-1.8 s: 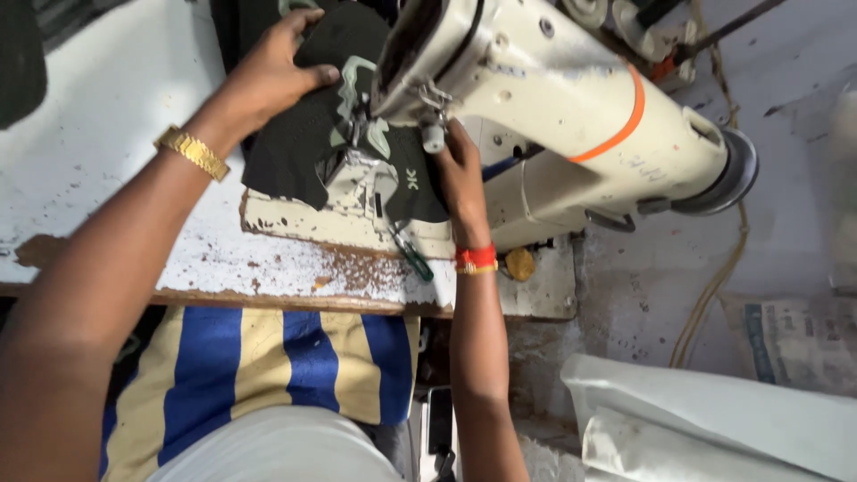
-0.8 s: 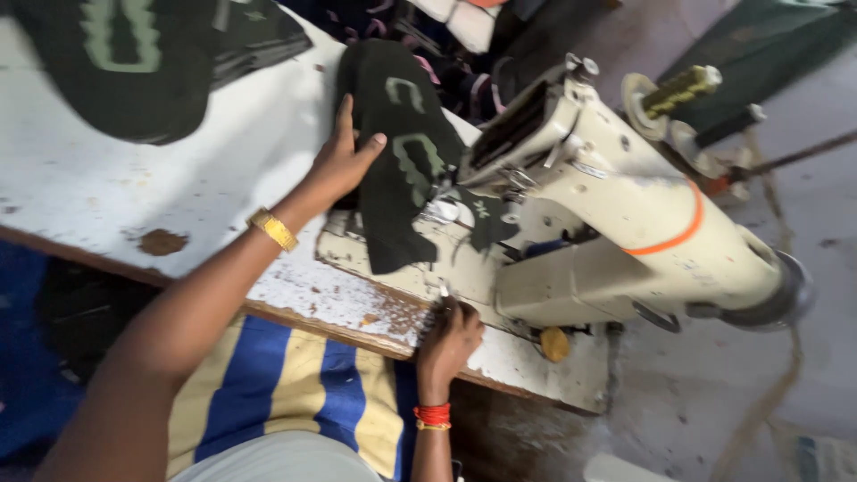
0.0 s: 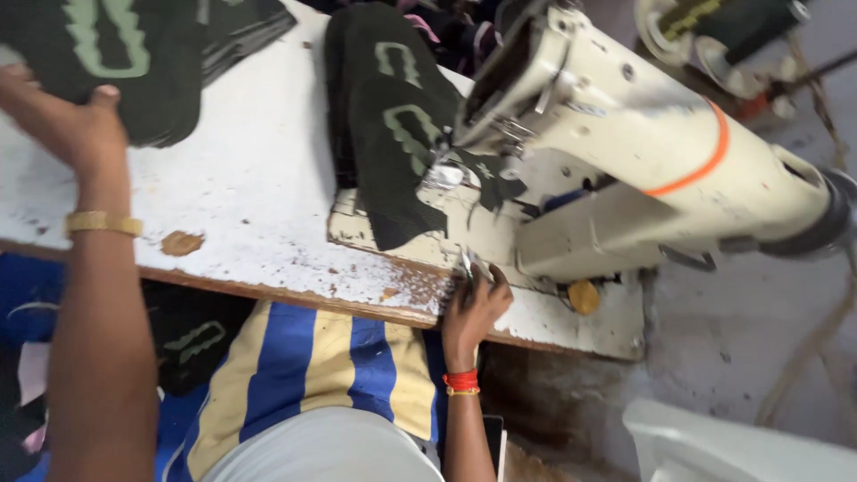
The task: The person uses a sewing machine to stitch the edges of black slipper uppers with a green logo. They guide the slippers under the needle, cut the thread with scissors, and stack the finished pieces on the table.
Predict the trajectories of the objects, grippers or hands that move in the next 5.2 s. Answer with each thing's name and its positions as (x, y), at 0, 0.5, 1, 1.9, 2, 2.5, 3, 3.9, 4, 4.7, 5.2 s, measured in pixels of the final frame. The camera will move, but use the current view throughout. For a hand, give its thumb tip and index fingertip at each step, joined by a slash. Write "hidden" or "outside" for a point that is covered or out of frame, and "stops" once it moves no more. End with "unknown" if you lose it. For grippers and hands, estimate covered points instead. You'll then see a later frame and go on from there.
black slipper upper with green logo: (408, 147) (408, 147) (408, 147) (408, 147) (408, 147) (408, 147) (408, 147) (434, 88) (443, 79) (440, 66) (402, 82)
black slipper upper with green logo: (107, 43) (180, 37) (403, 293) (439, 212) (439, 208) (440, 198) stops
green-handled thread snips: (469, 270) (472, 271) hidden hidden hidden hidden hidden (492, 274) (517, 268) (527, 236) (537, 205)
left hand: (105, 86)/(39, 69) (111, 42)/(138, 21) (347, 336)/(358, 300) (411, 191)/(415, 182) (412, 185)/(417, 177) (416, 171)/(416, 164) (421, 159)/(418, 152) (400, 80)/(415, 87) (402, 60)/(424, 77) (440, 75)/(436, 78) (345, 60)/(314, 10)
right hand: (465, 281)/(476, 264) (444, 305)/(454, 276) (427, 336)/(428, 297) (467, 220)/(461, 213) (468, 219)/(461, 210) (474, 207)/(469, 198) (481, 189)/(475, 184) (482, 274)/(490, 268) (505, 263)/(514, 255) (463, 172)/(458, 155) (513, 215)/(532, 189)

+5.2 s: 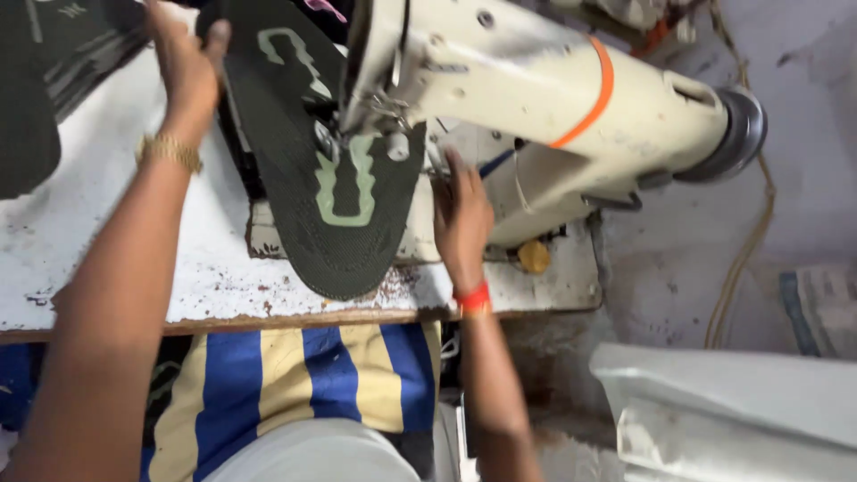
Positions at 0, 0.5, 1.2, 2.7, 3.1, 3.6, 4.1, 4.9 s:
black slipper upper with green logo: (288, 56) (252, 63) stops
black slipper upper with green logo: (343, 181) (344, 175) (345, 164) (342, 153) (337, 150) (342, 136) (361, 150) (335, 159)
green-handled thread snips: (439, 171) (370, 249) stops
left hand: (219, 45)/outside (322, 176)/(293, 130) (336, 184)/(293, 136) (314, 148)/(285, 97) (320, 145)/(313, 95) (310, 128)/(288, 78) (332, 107)/(347, 78) (319, 190)/(312, 173)
right hand: (437, 182)/(449, 149) (425, 194)/(436, 157) (390, 165)/(384, 153) (383, 154)/(375, 137) (382, 160)/(383, 137) (387, 140)/(379, 131) (381, 176)/(381, 153) (358, 181)/(353, 151)

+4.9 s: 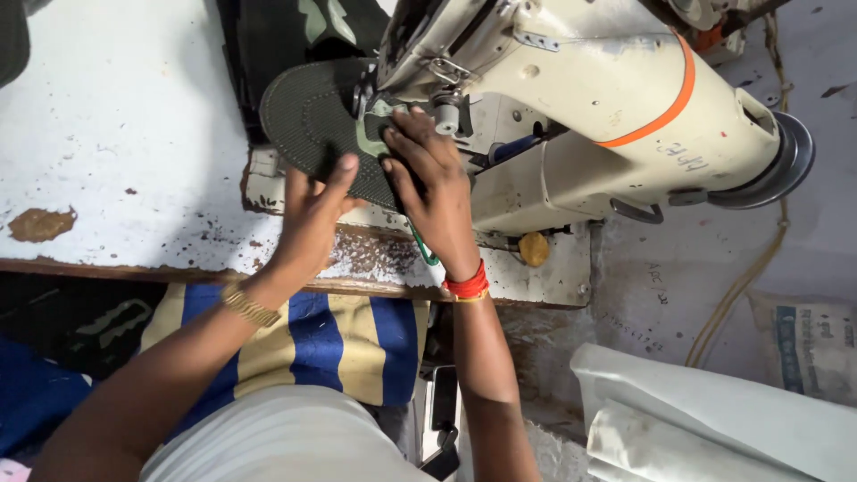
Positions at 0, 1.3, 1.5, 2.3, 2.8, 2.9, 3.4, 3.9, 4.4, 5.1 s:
black slipper upper with green logo: (375, 131) (363, 152) (360, 148) (379, 161) (373, 156) (375, 151) (380, 130) (373, 120) (380, 118) (382, 99)
left hand: (347, 161)/(339, 140) (355, 99)/(368, 93) (372, 97)/(385, 83) (356, 134)/(345, 59) (350, 118)/(351, 43) (349, 117)/(342, 43) (361, 103)/(362, 32) (356, 95)/(371, 28) (360, 89)/(357, 22) (369, 65)/outside
right hand: (394, 160)/(394, 126) (363, 179)/(378, 143) (362, 180)/(379, 140) (422, 177)/(445, 134) (423, 171)/(438, 137) (426, 160)/(438, 125) (428, 158)/(436, 127) (426, 157)/(434, 127) (433, 139)/(433, 144) (445, 127)/(443, 111)

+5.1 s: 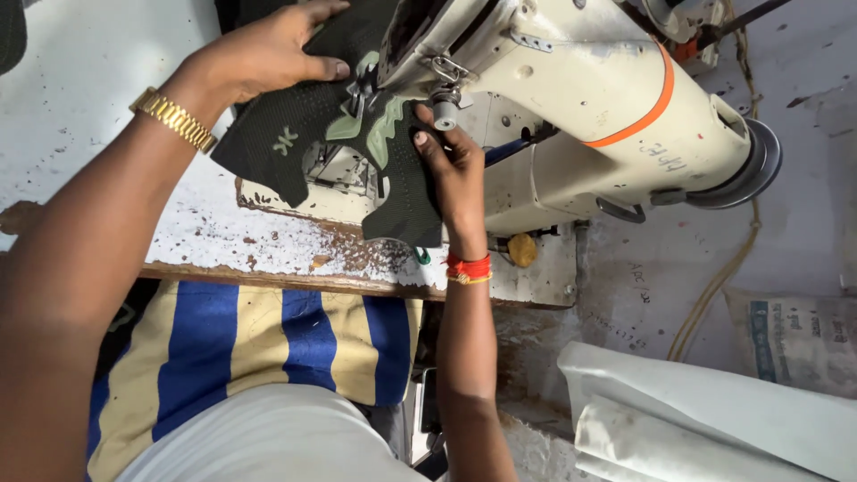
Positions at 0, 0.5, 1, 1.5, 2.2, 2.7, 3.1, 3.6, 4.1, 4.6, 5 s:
black slipper upper with green logo: (11, 33) (11, 33) (11, 33) outside outside outside outside outside outside (100, 240) (146, 308)
green-handled thread snips: (420, 252) (420, 252) (420, 252) (388, 233) (400, 241) (414, 239) stops
left hand: (345, 74)/(348, 8) (344, 72)/(347, 4) (336, 39)/outside outside outside outside outside unknown
right hand: (422, 136)/(420, 120) (415, 126)/(418, 105) (429, 112)/(438, 100) (394, 254)/(396, 240) (393, 261)/(395, 246) (227, 306)/(209, 280) (131, 336)/(107, 309) outside outside (172, 268)/(158, 256) (222, 321)/(214, 279)

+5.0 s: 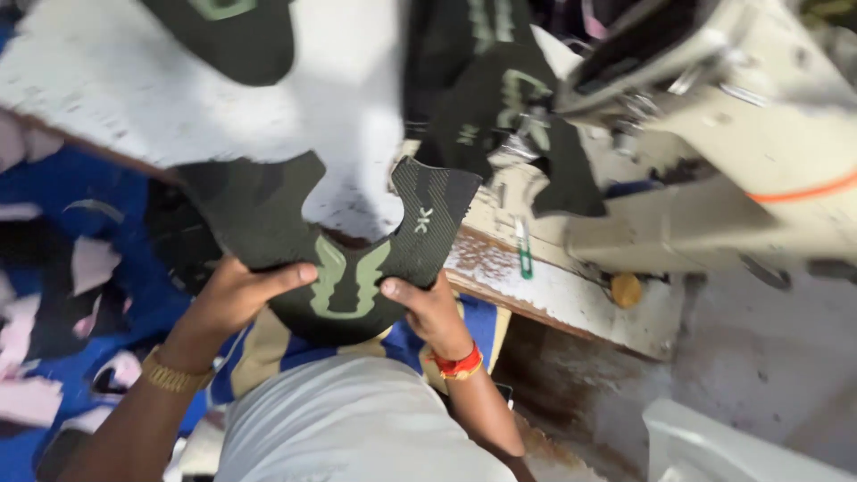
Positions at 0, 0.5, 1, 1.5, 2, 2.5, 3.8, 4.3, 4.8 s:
black slipper upper with green logo: (516, 114) (516, 114) (516, 114) (516, 114) (516, 114) (516, 114) (573, 30) (584, 20) (582, 24)
black slipper upper with green logo: (345, 261) (555, 205) (538, 181) (545, 167) (550, 155) (541, 146) (527, 150) stops
left hand: (310, 266)/(316, 236) (539, 187)/(541, 165) (518, 148)/(519, 140) (533, 133)/(536, 118) (536, 122)/(539, 97) (531, 114)/(532, 91) (537, 9)/outside (545, 12)/outside (546, 11)/outside
right hand: (388, 289)/(387, 251) (589, 216)/(595, 196) (568, 192)/(560, 180) (576, 176)/(572, 166) (583, 160)/(581, 152) (592, 161)/(580, 161) (604, 152)/(613, 147) (643, 120)/(620, 106) (638, 120)/(593, 107)

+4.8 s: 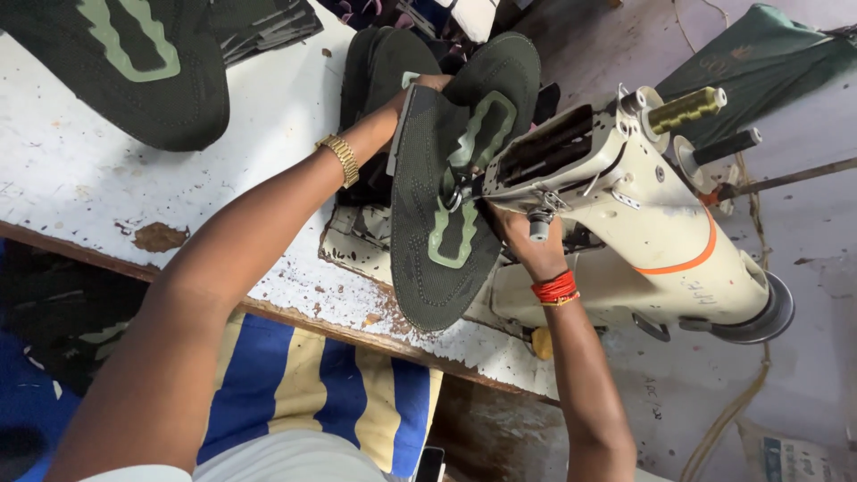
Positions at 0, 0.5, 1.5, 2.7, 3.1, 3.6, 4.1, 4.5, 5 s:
black slipper upper with green logo: (489, 118) (471, 73) (462, 131) hidden hidden hidden hidden hidden hidden
black slipper upper with green logo: (447, 225) (447, 225) (457, 244) (453, 234) (458, 230) (455, 227) (454, 214) (455, 214) (462, 241)
left hand: (458, 107)/(475, 93) (451, 75)/(453, 44) (441, 247)/(438, 210) (441, 228)/(445, 190) (441, 224)/(431, 185) (440, 203)/(457, 175) (438, 212)/(438, 177) (440, 192)/(450, 157) (451, 191)/(463, 182)
right hand: (537, 203)/(501, 189) (505, 213)/(495, 187) (476, 270)/(479, 248) (477, 254)/(481, 235) (478, 240)/(476, 225) (470, 257)/(477, 237) (480, 232)/(475, 215) (479, 244)/(480, 224) (462, 283)/(474, 256)

